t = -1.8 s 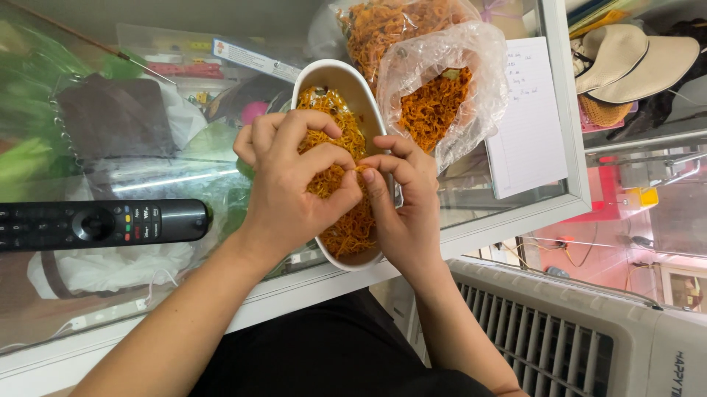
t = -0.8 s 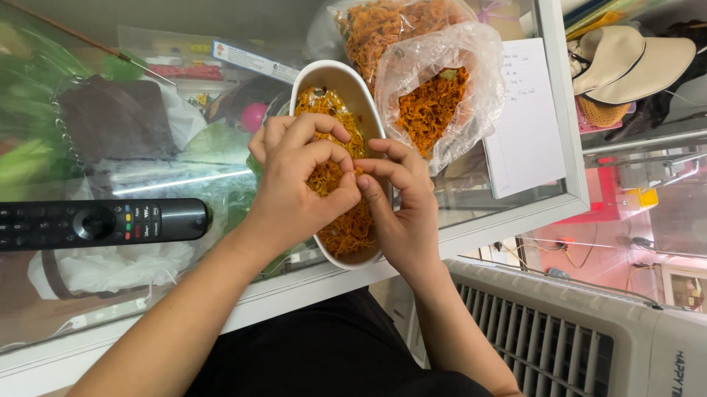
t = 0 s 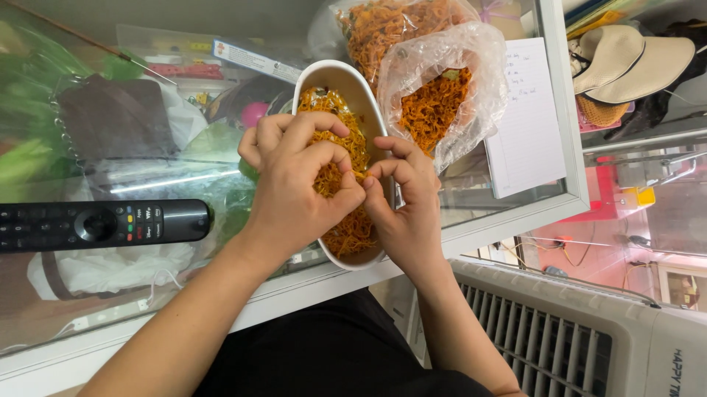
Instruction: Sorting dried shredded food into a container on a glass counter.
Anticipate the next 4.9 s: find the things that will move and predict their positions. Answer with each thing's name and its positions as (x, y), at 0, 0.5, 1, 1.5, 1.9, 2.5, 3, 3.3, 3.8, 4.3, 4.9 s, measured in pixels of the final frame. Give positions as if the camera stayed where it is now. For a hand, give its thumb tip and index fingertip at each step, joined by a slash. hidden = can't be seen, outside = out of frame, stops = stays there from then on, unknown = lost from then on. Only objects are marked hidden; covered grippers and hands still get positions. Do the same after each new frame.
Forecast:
orange dried food shred: (360, 178) (365, 167) (363, 172) (368, 167) (364, 169) (363, 172) (368, 170) (383, 163) (371, 168) (383, 176) hidden
left hand: (349, 181)/(342, 179) (353, 185)/(343, 180) (355, 179)/(346, 169) (359, 181)/(347, 176) (357, 181)/(351, 173) (358, 185)/(351, 179) (360, 185)/(354, 176) (358, 179)/(353, 170) (362, 184)/(359, 177) (348, 162)/(341, 157) (351, 163)/(339, 158)
right hand: (368, 181)/(374, 177) (379, 167)/(386, 164) (367, 178)/(372, 170) (369, 176)/(378, 167) (366, 180)/(373, 171) (367, 179)/(371, 170) (378, 174)/(383, 167) (390, 168)/(395, 162) (375, 177)/(379, 170) (383, 184)/(393, 178) (424, 150)/(429, 142)

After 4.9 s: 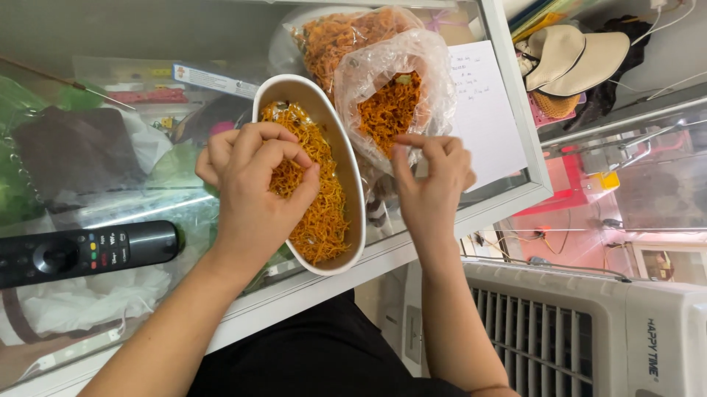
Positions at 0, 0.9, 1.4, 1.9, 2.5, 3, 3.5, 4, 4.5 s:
orange dried food shred: hidden (392, 131) (328, 165) (327, 161) (336, 172) (335, 174) (323, 169) (322, 165) (334, 174)
left hand: (315, 172)/(302, 168) (308, 172)/(304, 169) (327, 177)/(322, 166) (321, 170)/(316, 161) (315, 182)/(324, 176) (326, 187)/(323, 177) (321, 187)/(310, 181) (321, 184)/(313, 177) (326, 190)/(320, 182)
right hand: (386, 153)/(390, 145) (393, 133)/(398, 133) (340, 170)/(335, 164) (342, 177)/(344, 160) (343, 172)/(345, 165) (344, 171)/(346, 166) (334, 175)/(331, 168) (326, 181)/(326, 169) (337, 180)/(341, 173)

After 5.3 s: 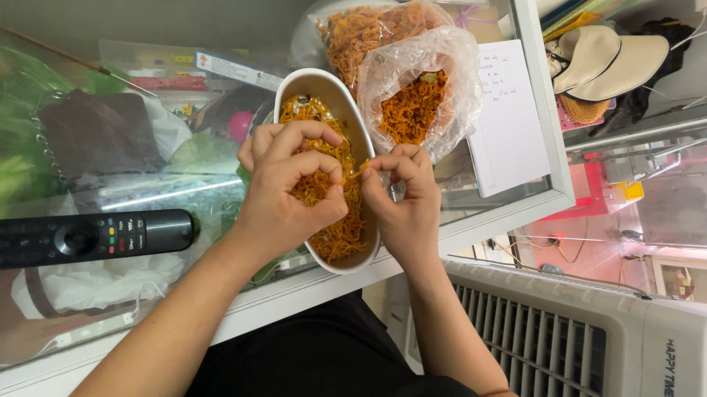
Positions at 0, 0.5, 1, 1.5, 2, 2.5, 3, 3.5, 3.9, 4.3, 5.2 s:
orange dried food shred: (360, 171) (352, 167) (348, 172) (346, 179) (357, 164) (350, 169) (351, 174) (340, 186) (345, 183) (361, 167) (346, 182)
left hand: (338, 196)/(331, 192) (341, 183)/(335, 175) (340, 186)/(337, 178) (343, 193)/(337, 183) (342, 190)/(341, 181) (344, 184)/(339, 175) (340, 190)/(340, 183) (339, 194)/(328, 191) stops
right hand: (366, 175)/(369, 169) (370, 174)/(373, 168) (352, 181)/(359, 174) (352, 185)/(358, 178) (372, 169)/(376, 164) (356, 179)/(359, 171) (355, 184)/(359, 178) (344, 191)/(349, 184) (350, 188)/(351, 183) (375, 171)/(376, 168) (347, 188)/(353, 183)

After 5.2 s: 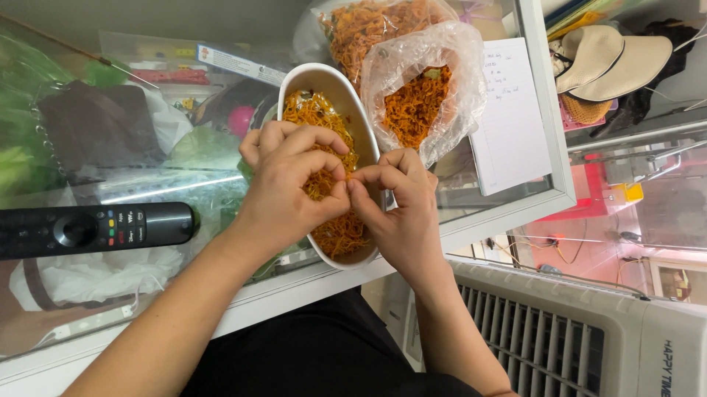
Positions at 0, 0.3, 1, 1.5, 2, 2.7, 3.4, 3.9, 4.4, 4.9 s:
orange dried food shred: (349, 179) (351, 179) (362, 166) (361, 172) (366, 174) (366, 173) hidden hidden hidden hidden
left hand: (344, 189)/(335, 185) (345, 193)/(337, 188) (343, 190)/(339, 184) (343, 184)/(346, 174) (345, 189)/(344, 182) (349, 189)/(351, 179) (339, 173)/(342, 167) (327, 160)/(331, 155) (307, 146)/(315, 139) (305, 143)/(314, 136)
right hand: (350, 185)/(356, 180) (354, 186)/(357, 182) (373, 171)/(374, 167) (369, 175)/(372, 172) (381, 170)/(380, 168) (379, 169)/(372, 171) (369, 174)/(373, 174) (358, 198)/(367, 180) (352, 231)/(364, 218) (348, 196)/(339, 181)

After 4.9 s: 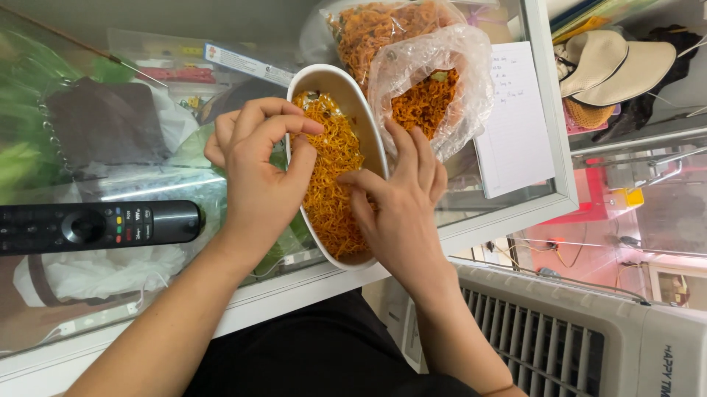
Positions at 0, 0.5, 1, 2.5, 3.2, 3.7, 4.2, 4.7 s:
left hand: (309, 143)/(318, 136) (306, 142)/(313, 134) (311, 146)/(320, 137) (307, 148)/(313, 130) (352, 162)/(349, 139) (349, 162)/(343, 149) (344, 161)/(338, 154) (341, 158)/(334, 153)
right hand: (350, 196)/(342, 181) (359, 183)/(345, 157) (435, 139)/(439, 126) (332, 118)/(341, 118) (369, 163)/(373, 149) (369, 168)/(371, 155) (373, 169)/(373, 158) (372, 174)/(372, 164)

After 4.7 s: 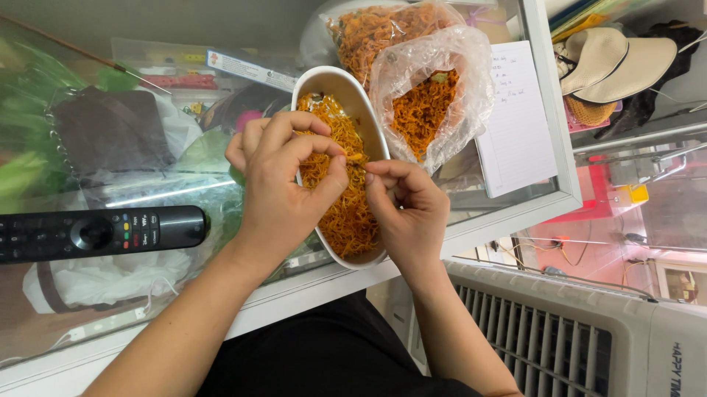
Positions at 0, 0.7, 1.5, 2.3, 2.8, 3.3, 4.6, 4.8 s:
orange dried food shred: hidden hidden hidden (381, 149) (372, 168) (366, 167) (367, 167) (365, 161)
left hand: (341, 163)/(334, 158) (331, 161)/(335, 154) (326, 160)/(332, 142) (348, 165)/(348, 151) (342, 157)/(338, 152) (354, 168)/(350, 160) (363, 172)/(355, 171) (362, 173)/(355, 170)
right hand: (372, 178)/(372, 167) (409, 152)/(410, 142) (405, 137)/(409, 128) (397, 164)/(394, 154) (374, 179)/(378, 170) (371, 182)/(374, 177) (374, 172)/(378, 173) (399, 162)/(400, 165)

